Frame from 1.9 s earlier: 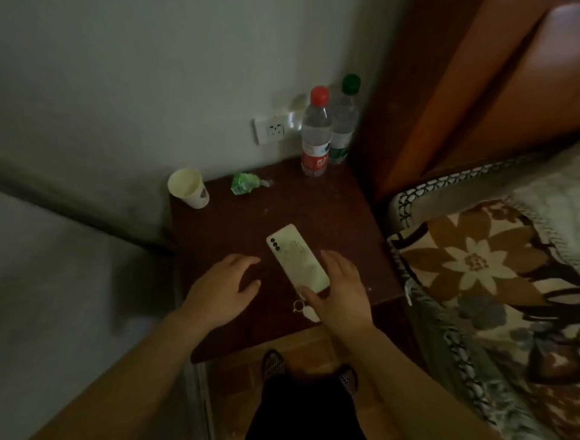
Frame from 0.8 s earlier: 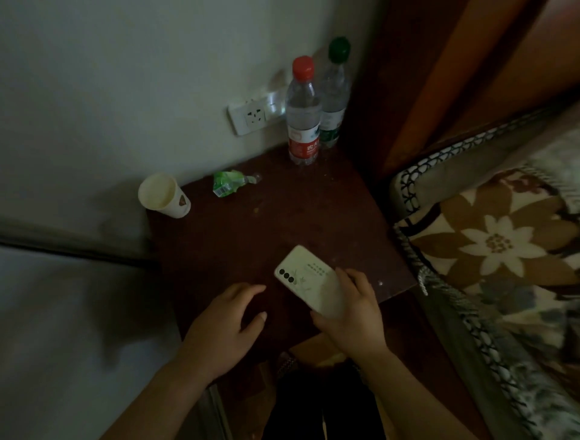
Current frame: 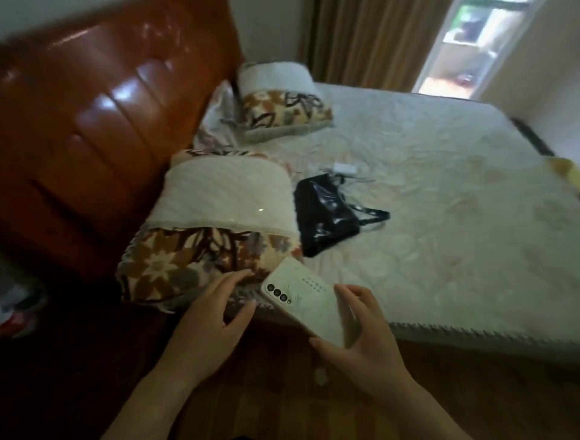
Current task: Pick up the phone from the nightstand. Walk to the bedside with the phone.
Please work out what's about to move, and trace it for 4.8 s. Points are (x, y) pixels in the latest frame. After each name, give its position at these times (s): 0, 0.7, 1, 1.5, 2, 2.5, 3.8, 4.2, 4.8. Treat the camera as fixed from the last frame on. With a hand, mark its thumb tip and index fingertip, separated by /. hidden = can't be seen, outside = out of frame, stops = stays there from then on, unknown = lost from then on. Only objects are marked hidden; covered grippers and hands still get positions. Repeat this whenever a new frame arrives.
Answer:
phone in pale green case: (311, 301) outside outside outside outside outside outside outside outside
left hand: (257, 298)/(256, 267) outside outside outside outside outside outside outside outside
right hand: (309, 342)/(331, 281) outside outside outside outside outside outside outside outside

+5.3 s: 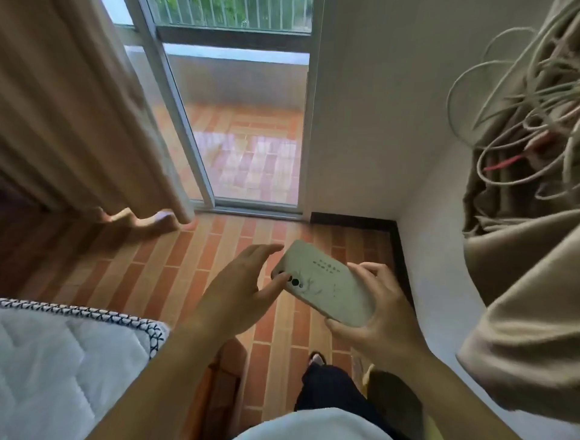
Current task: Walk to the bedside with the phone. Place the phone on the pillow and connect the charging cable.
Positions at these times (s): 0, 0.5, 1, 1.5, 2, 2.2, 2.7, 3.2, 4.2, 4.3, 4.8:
phone in pale green case: (324, 283) (236, 132) (95, 98) outside outside outside outside outside outside outside outside
left hand: (291, 275)/(285, 240) (214, 130)/(205, 121) (70, 103)/(60, 101) outside outside outside outside outside outside outside outside
right hand: (319, 326)/(341, 264) (244, 147)/(246, 122) (113, 112)/(100, 88) outside outside outside outside outside outside outside outside

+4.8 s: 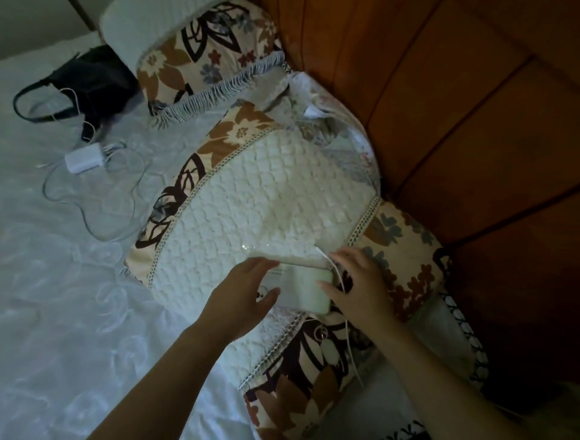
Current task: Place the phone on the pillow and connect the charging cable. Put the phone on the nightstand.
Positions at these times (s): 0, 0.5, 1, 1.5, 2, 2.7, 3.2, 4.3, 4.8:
phone in pale green case: (290, 287) (290, 285) (327, 308) outside outside hidden outside outside outside
white charging cable: (347, 327) (358, 318) outside hidden hidden hidden hidden outside outside
left hand: (280, 289)/(279, 259) (306, 321)/(307, 263) (331, 347)/(337, 281) outside outside unknown
right hand: (319, 281)/(329, 253) (333, 270)/(337, 265) (401, 330)/(397, 316) outside unknown

